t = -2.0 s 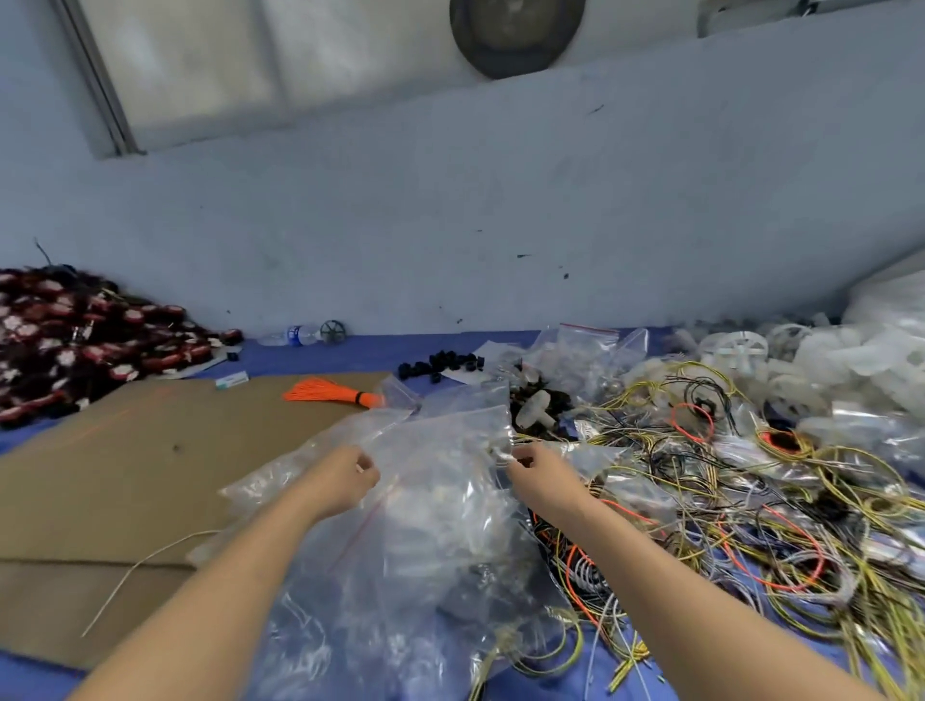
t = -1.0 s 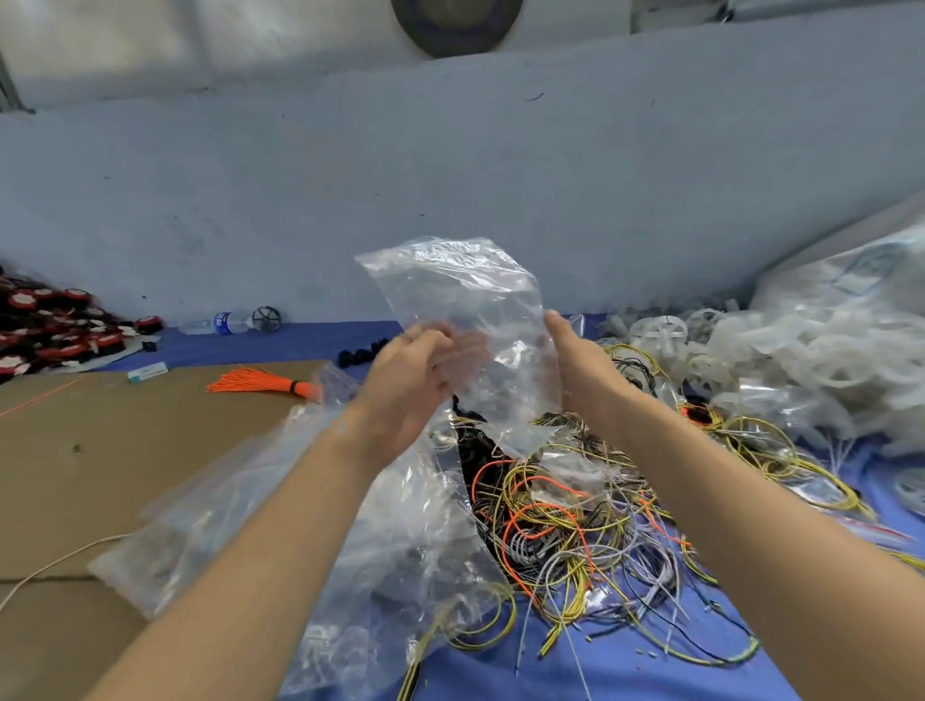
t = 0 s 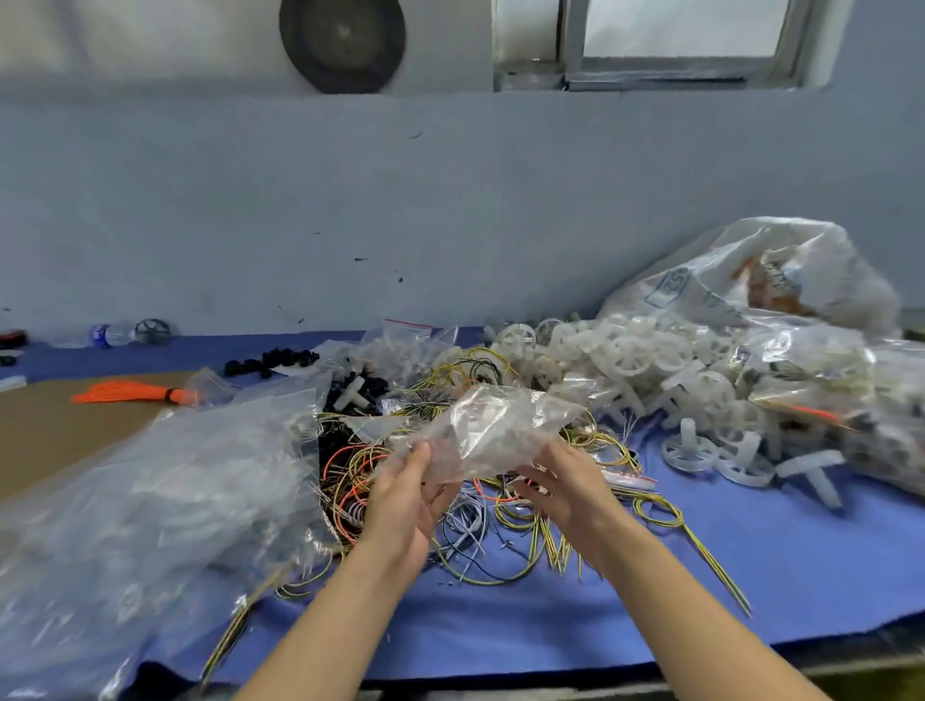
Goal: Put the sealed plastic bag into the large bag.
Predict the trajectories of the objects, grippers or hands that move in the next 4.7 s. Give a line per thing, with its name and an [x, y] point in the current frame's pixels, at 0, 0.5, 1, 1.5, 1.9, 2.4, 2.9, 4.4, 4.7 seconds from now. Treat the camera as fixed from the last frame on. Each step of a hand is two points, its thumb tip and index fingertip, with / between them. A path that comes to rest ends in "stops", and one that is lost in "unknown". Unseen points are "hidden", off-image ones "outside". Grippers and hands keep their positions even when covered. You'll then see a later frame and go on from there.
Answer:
transparent zip bag with red seal: [484, 431] [482, 428] [463, 481] [465, 505] [469, 510] [490, 512] [475, 522] [601, 538] [598, 539]
left hand: [429, 445]/[439, 434] [436, 449]/[436, 441] [513, 439]/[516, 415] [531, 457]/[536, 445] [523, 460]/[526, 450] [485, 468]/[486, 440] [411, 484]/[409, 473] [493, 498]/[506, 512] [494, 507]/[498, 520]
right hand: [531, 431]/[515, 440] [557, 411]/[547, 402] [554, 464]/[547, 484] [568, 496]/[563, 503] [588, 545]/[592, 561] [561, 437]/[560, 440] [542, 449]/[550, 438] [516, 511]/[500, 494] [513, 522]/[497, 501]

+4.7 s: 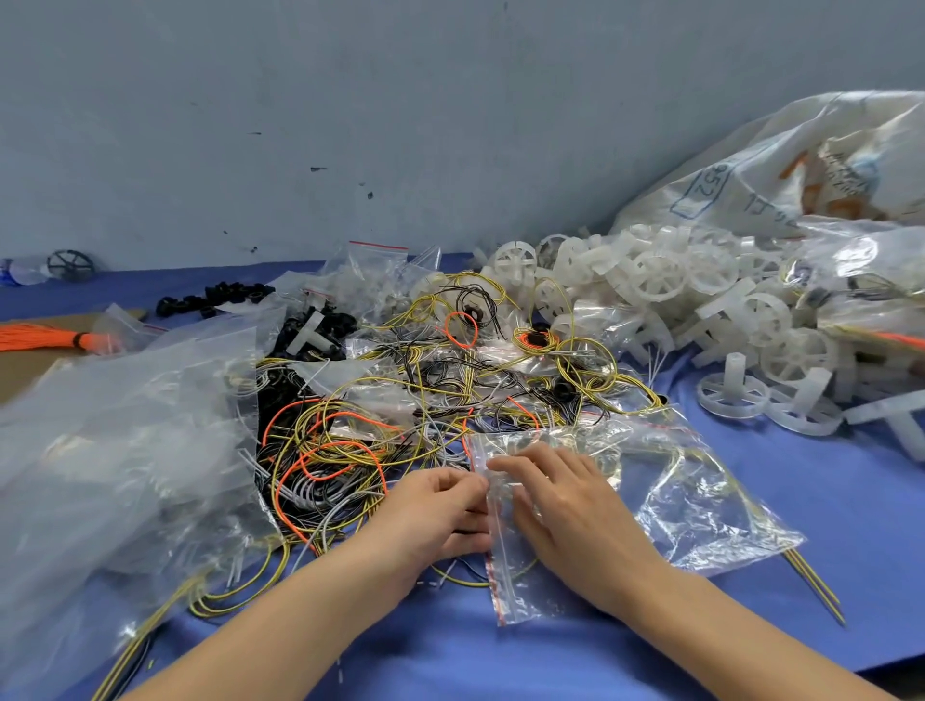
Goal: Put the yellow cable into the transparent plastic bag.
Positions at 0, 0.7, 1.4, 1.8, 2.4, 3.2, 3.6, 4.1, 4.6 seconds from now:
transparent zip bag with red seal: [629, 513] [634, 513] [631, 508] [601, 504] stops
coiled yellow cable: [588, 367] [588, 367] [588, 367] [588, 367] [589, 367] [467, 349] [455, 356] [445, 343] [438, 341]
left hand: [490, 477]/[497, 494] [537, 525]/[538, 476] [404, 437]/[418, 438] [506, 375]/[511, 377] [574, 353]/[583, 371] [464, 322]/[474, 306] [411, 318]/[425, 336] [384, 308]/[411, 322] [384, 302]/[408, 305]
right hand: [517, 498]/[494, 468] [504, 466]/[496, 439] [494, 461]/[470, 445] [556, 378]/[540, 373] [628, 364]/[616, 354] [493, 306]/[479, 299] [491, 318]/[465, 325] [495, 340]/[465, 339] [489, 329]/[464, 358]

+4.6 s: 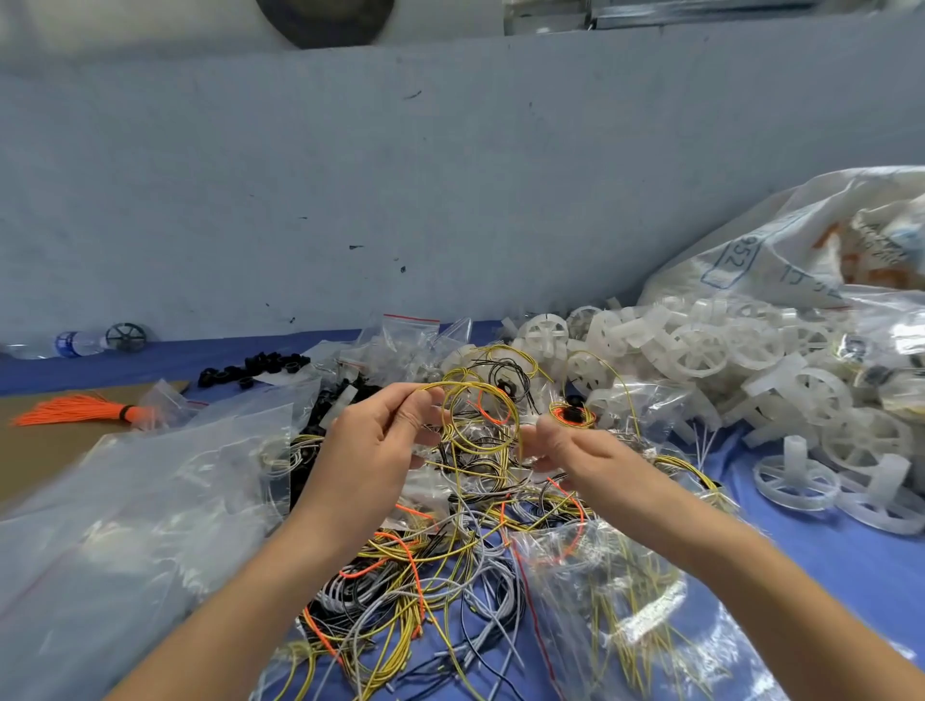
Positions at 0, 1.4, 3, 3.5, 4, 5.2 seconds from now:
transparent zip bag with red seal: [643, 607] [687, 633] [655, 499] [616, 561] [608, 550] [585, 602]
coiled yellow cable: [474, 423] [476, 548] [657, 483] hidden hidden [638, 577]
left hand: [424, 393]/[448, 394] [456, 545]/[434, 580] [602, 516]/[618, 530] unknown
right hand: [532, 421]/[503, 446] [523, 589]/[557, 547] [554, 485]/[516, 467] [557, 512]/[515, 487] [553, 501]/[528, 485] [635, 409]/[612, 409]

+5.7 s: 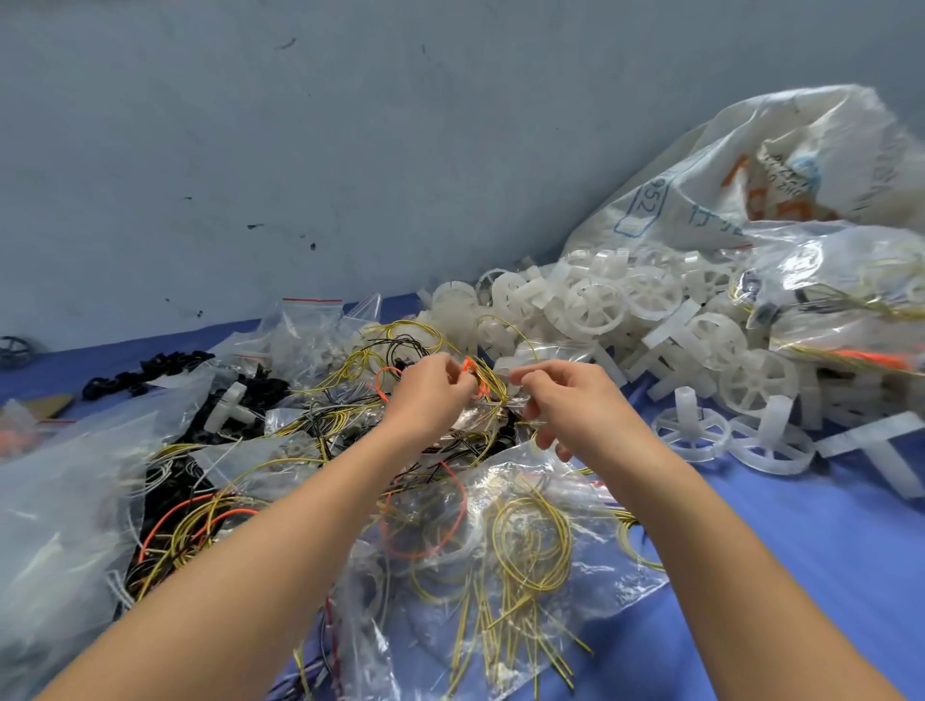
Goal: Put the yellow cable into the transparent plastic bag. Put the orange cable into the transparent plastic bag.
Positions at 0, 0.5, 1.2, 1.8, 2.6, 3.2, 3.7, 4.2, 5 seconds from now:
transparent zip bag with red seal: [491, 575] [491, 575] [491, 575] [491, 575] [491, 575] [514, 563] [487, 589] [469, 600] [468, 595]
coiled orange cable: [474, 376] [354, 457] [338, 502] [345, 497] [351, 502] [335, 577] [505, 543] [560, 567] [549, 573]
left hand: [469, 372]/[464, 387] [315, 472]/[325, 482] [293, 499]/[309, 514] [285, 488]/[296, 469] [278, 487]/[295, 494] [278, 548]/[286, 564] [387, 567]/[407, 580] [401, 577]/[424, 565] [243, 490]/[270, 504]
right hand: [528, 372]/[505, 379] [362, 449]/[359, 424] [343, 494]/[317, 507] [353, 499]/[339, 505] [387, 481]/[377, 496] [344, 581]/[339, 596] [331, 583]/[310, 582] [357, 536]/[334, 513] [460, 487]/[459, 480]

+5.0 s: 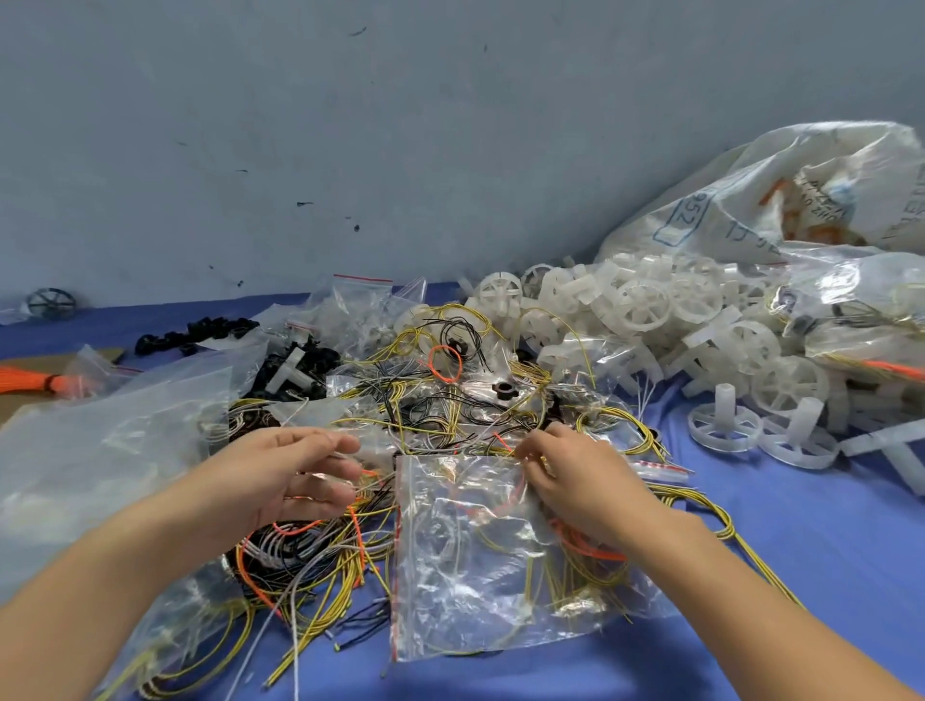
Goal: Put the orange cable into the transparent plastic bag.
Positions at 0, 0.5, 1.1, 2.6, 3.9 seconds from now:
white cable: [636, 409] [636, 409] [638, 415] [434, 393] [401, 387]
left hand: [335, 437]/[355, 452] [353, 432]/[373, 447] [355, 437]/[374, 452] [379, 405]/[405, 405] [372, 378]/[398, 371]
right hand: [522, 454]/[516, 449] [663, 417]/[647, 401] [637, 415]/[655, 449] [463, 392]/[462, 387] [417, 428]/[412, 427]

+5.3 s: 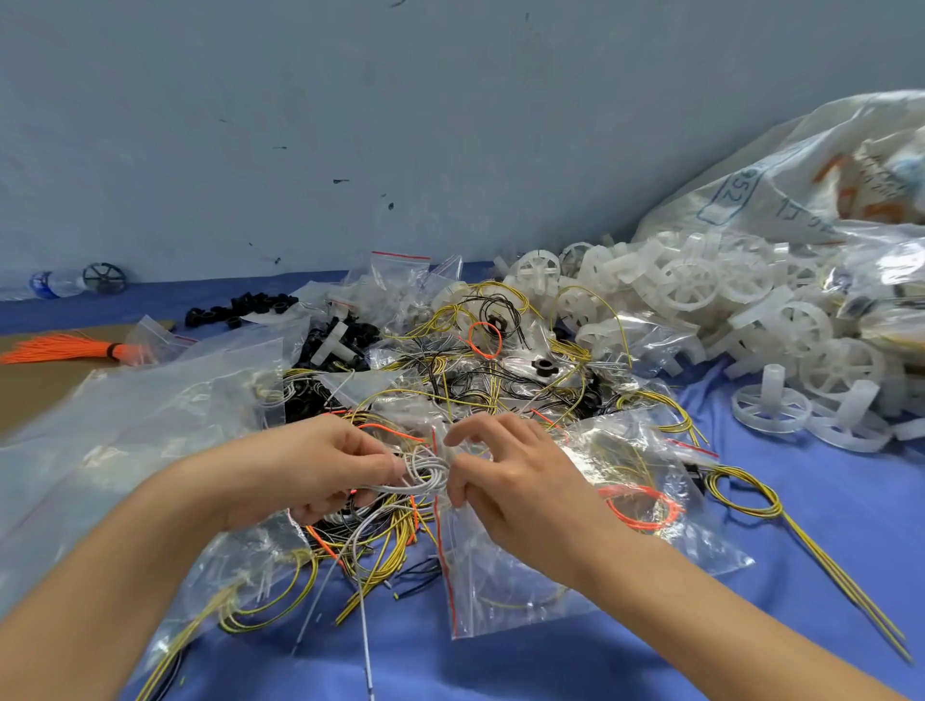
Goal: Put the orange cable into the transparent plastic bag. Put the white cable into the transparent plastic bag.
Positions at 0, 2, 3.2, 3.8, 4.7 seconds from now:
transparent zip bag with red seal: [578, 523] [572, 519] [549, 535] stops
white cable: [419, 471] [587, 507] [575, 530] stops
small sealed bag of metal parts: [634, 341] [634, 341] [650, 338] [615, 304] [462, 394]
left hand: [413, 469]/[387, 505] [476, 485]/[486, 491] [657, 349]/[622, 319] [602, 277]/[614, 276] [440, 438]/[455, 431]
right hand: [467, 482]/[455, 498] [490, 450]/[472, 456] [691, 370]/[665, 377] [664, 309]/[658, 313] [505, 412]/[485, 410]

